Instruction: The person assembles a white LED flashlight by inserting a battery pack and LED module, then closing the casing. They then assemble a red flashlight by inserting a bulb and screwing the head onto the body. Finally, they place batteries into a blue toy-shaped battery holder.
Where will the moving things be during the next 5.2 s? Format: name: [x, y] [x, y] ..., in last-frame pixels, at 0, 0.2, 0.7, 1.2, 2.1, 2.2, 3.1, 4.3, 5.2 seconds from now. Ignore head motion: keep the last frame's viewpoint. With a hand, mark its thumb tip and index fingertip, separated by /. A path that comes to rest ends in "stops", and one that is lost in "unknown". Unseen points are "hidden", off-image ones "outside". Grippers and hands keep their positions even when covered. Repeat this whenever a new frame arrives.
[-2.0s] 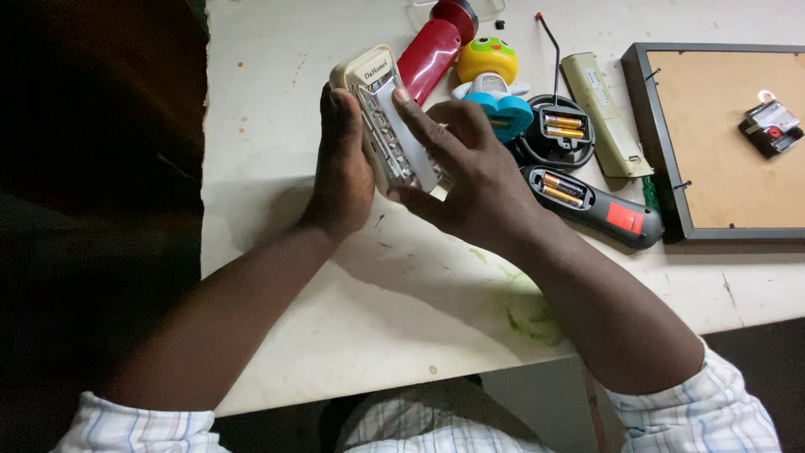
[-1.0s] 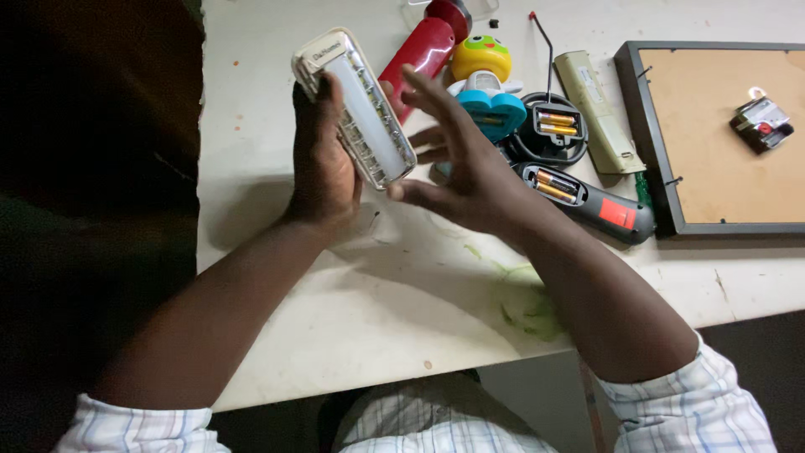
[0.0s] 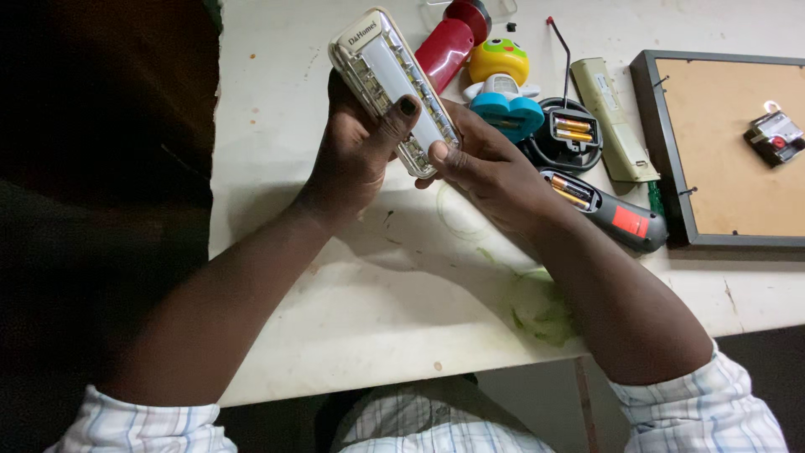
white LED flashlight: [394, 93] [396, 95] [428, 111] [428, 113] [443, 123] [438, 116] [393, 75] [371, 34] [368, 40]
clear plastic cover: [435, 11] [435, 11] [435, 11] [435, 11] [435, 11] [435, 11] [435, 11] outside outside
left hand: [409, 105]/[385, 61] [417, 110]/[391, 68] [423, 151]/[405, 60] [423, 147]/[409, 78] [440, 161]/[436, 92] [435, 154]/[430, 89] [403, 108]/[367, 51] [370, 77]/outside [375, 79]/[345, 8]
right hand: [432, 147]/[410, 104] [432, 151]/[415, 106] [458, 150]/[466, 75] [458, 151]/[463, 78] [490, 149]/[493, 65] [514, 141]/[529, 39] [478, 136]/[485, 78] [529, 2]/outside [559, 12]/[564, 4]

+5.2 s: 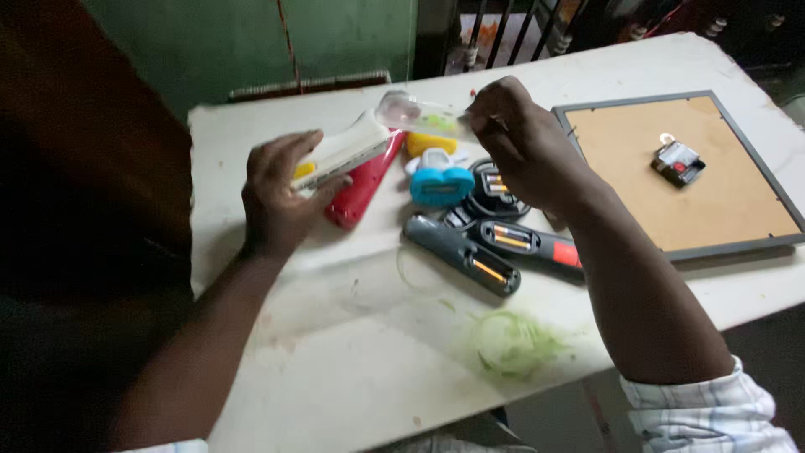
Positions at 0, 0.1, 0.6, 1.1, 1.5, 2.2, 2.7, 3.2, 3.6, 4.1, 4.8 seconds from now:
white LED flashlight: [337, 155] [342, 162] [351, 201] [353, 224] [345, 233] [360, 228] [364, 216] [358, 221] [364, 208] [369, 213] [366, 204]
clear plastic cover: [423, 116] [426, 118] [383, 152] [363, 173] [368, 213] [366, 221] [369, 211] [359, 219] [367, 218] [372, 229] [367, 212]
left hand: [346, 181]/[316, 136] [354, 189]/[316, 142] [342, 183]/[327, 169] [324, 185]/[331, 193] [253, 180]/[328, 203] [308, 208]/[339, 187] [316, 196]/[340, 177] [337, 209]/[336, 178] [320, 228]/[323, 169] [355, 235]/[341, 187] [358, 241]/[328, 181]
right hand: [479, 122]/[483, 115] [481, 121]/[475, 117] [412, 195]/[407, 144] [374, 226]/[376, 157] [383, 262]/[383, 187] [380, 270]/[382, 198] [382, 263]/[377, 185] [371, 278]/[364, 192] [384, 252]/[385, 186] [393, 257]/[397, 187] [412, 215]/[404, 170]

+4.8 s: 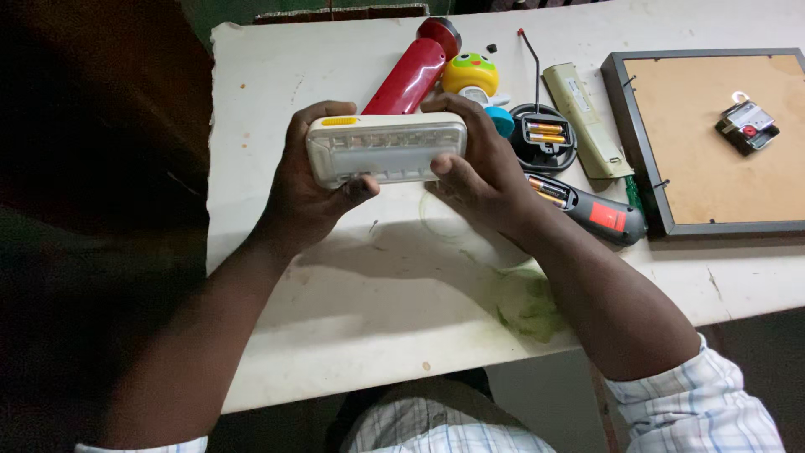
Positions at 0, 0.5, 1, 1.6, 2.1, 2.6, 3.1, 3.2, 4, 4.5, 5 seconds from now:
white LED flashlight: [387, 146] [392, 146] [391, 163] [385, 179] [384, 171] [386, 181] [382, 179] [383, 179] [386, 165] [386, 168] [389, 172]
clear plastic cover: [387, 155] [392, 149] [391, 182] [378, 191] [378, 183] [380, 190] [378, 193] [379, 193] hidden hidden hidden
left hand: [376, 189]/[346, 115] [377, 170]/[365, 120] [387, 200]/[368, 128] [374, 216]/[374, 141] [371, 206]/[366, 126] [377, 211]/[375, 133] [375, 211]/[373, 143] [378, 211]/[375, 140] [372, 203]/[358, 138] [387, 199]/[369, 141] [391, 208]/[369, 149]
right hand: [440, 164]/[435, 108] [433, 154]/[434, 121] [415, 206]/[424, 142] [407, 227]/[386, 169] [405, 220]/[376, 160] [405, 226]/[375, 154] [402, 225]/[380, 175] [400, 220]/[389, 172] [397, 212]/[403, 116] [397, 206]/[400, 115] [394, 206]/[401, 136]

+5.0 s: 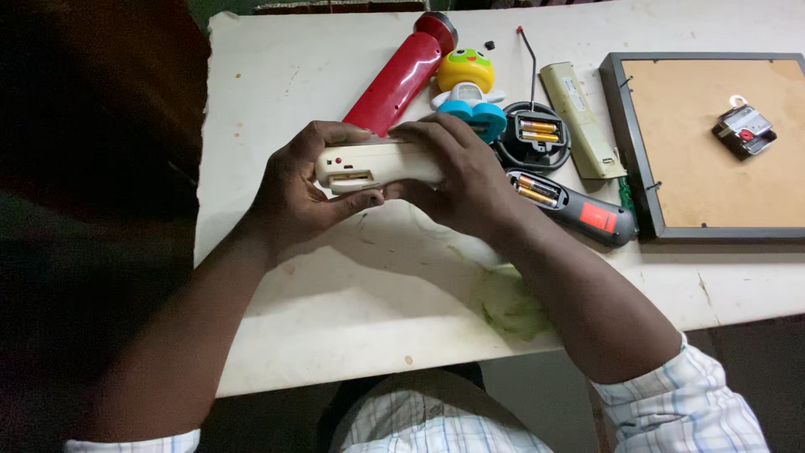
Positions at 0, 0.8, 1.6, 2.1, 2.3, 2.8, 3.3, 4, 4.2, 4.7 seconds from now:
white LED flashlight: [381, 164] [349, 190] [340, 183] [333, 159] [302, 157] [307, 156] [319, 143] [345, 128] stops
clear plastic cover: hidden [351, 171] [343, 175] [335, 156] [304, 154] [308, 154] [319, 139] [343, 125] stops
red flashlight: [395, 83] [395, 83] [395, 83] [395, 83] [395, 83] [395, 83] [395, 83] [404, 86] [409, 73] [400, 135]
black flashlight head ring: [436, 25] [436, 25] [436, 25] [436, 25] [436, 25] [436, 25] [436, 25] [437, 34] [450, 27] [484, 111]
left hand: [383, 201]/[361, 140] [355, 214]/[364, 149] [359, 192]/[370, 161] [342, 147]/[325, 97] [308, 115]/[301, 86] [290, 108]/[288, 93] [310, 109]/[289, 76] [394, 141]/[354, 81] [394, 122]/[360, 59] [354, 180]/[344, 110]
right hand: [387, 198]/[394, 126] [402, 211]/[396, 139] [430, 151]/[403, 147] [411, 166]/[401, 133] [378, 215]/[374, 143] [391, 212]/[378, 181] [449, 133]/[439, 114] [449, 125]/[457, 122] [463, 101]/[471, 99] [514, 86]/[477, 81]

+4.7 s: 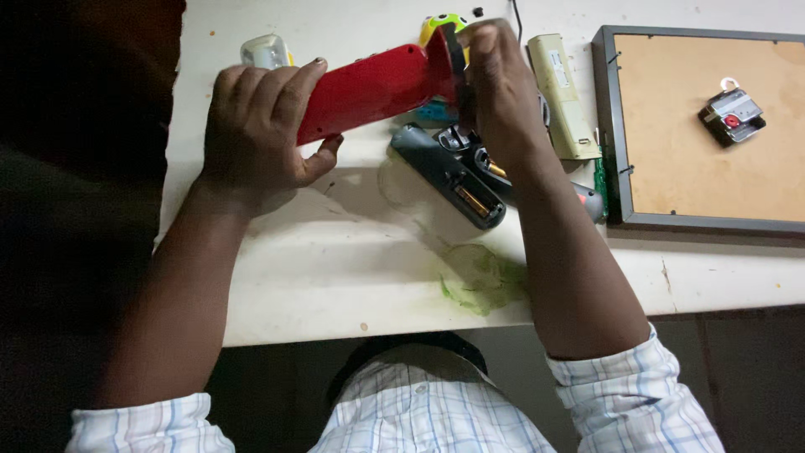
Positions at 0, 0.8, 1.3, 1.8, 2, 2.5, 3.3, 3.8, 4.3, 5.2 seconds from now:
white LED flashlight: [267, 55] [279, 102] [375, 50] stops
clear plastic cover: [265, 53] [278, 98] [375, 46] stops
red flashlight: [358, 94] [363, 160] [359, 150] [335, 126] [326, 128] [320, 132] [281, 124] [295, 133] [296, 126] [260, 101]
black flashlight head ring: [458, 73] [455, 79] [440, 91] [425, 103] [418, 105] [421, 129] [390, 127] [433, 143] [430, 156] [406, 149]
left hand: [330, 144]/[314, 68] [282, 113]/[245, 82] [370, 52]/[355, 17] [371, 176]/[341, 89] [359, 153]/[354, 89] [368, 161]/[358, 85] [321, 144]/[318, 85] [333, 151]/[327, 98] [321, 146]/[329, 94] [302, 125]/[280, 66]
right hand: [490, 46]/[460, 42] [444, 83]/[451, 72] [443, 66]/[451, 73] [402, 86]/[423, 106] [396, 99]/[429, 106] [388, 161]/[433, 95] [390, 153]/[394, 133] [416, 182]/[422, 106] [428, 183]/[417, 107] [419, 180]/[399, 113]

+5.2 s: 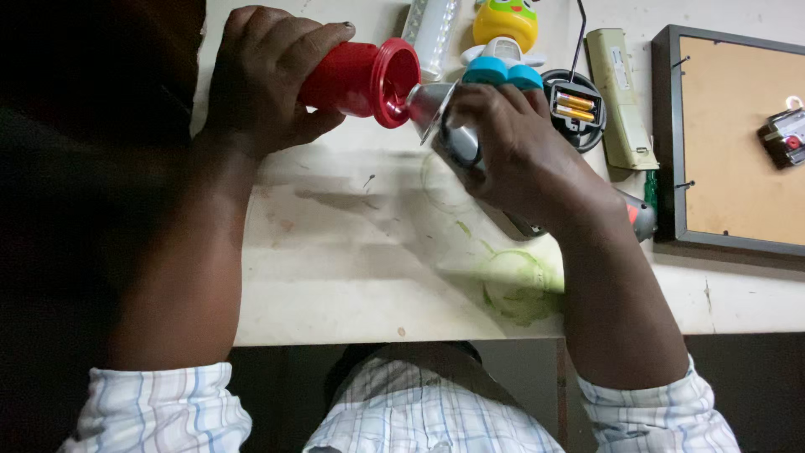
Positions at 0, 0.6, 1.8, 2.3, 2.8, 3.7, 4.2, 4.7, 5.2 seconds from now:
red flashlight: [330, 76] [323, 67] [326, 70] [368, 105] [391, 96] [348, 70] [361, 111] [394, 100] [396, 98]
black flashlight head ring: [460, 141] [417, 138] [421, 174] [428, 188] stops
clear round lens: [438, 116] hidden [398, 189] [398, 189] [398, 189] [398, 189] [398, 189] [398, 189] hidden
left hand: [345, 104]/[335, 38] [332, 102]/[325, 34] [334, 98]/[326, 35] [375, 105]/[400, 80] [342, 136]/[299, 3] [303, 132]/[271, 8] [414, 199]/[352, 86] [432, 173]/[398, 92] [431, 162]/[400, 98]
right hand: [462, 174]/[456, 101] [442, 177]/[411, 150] [441, 166]/[442, 151] [427, 203]/[435, 95] [452, 153]/[456, 78] [447, 112]/[454, 45] [415, 148]/[411, 79] [417, 183]/[416, 87] [432, 153]/[427, 89]

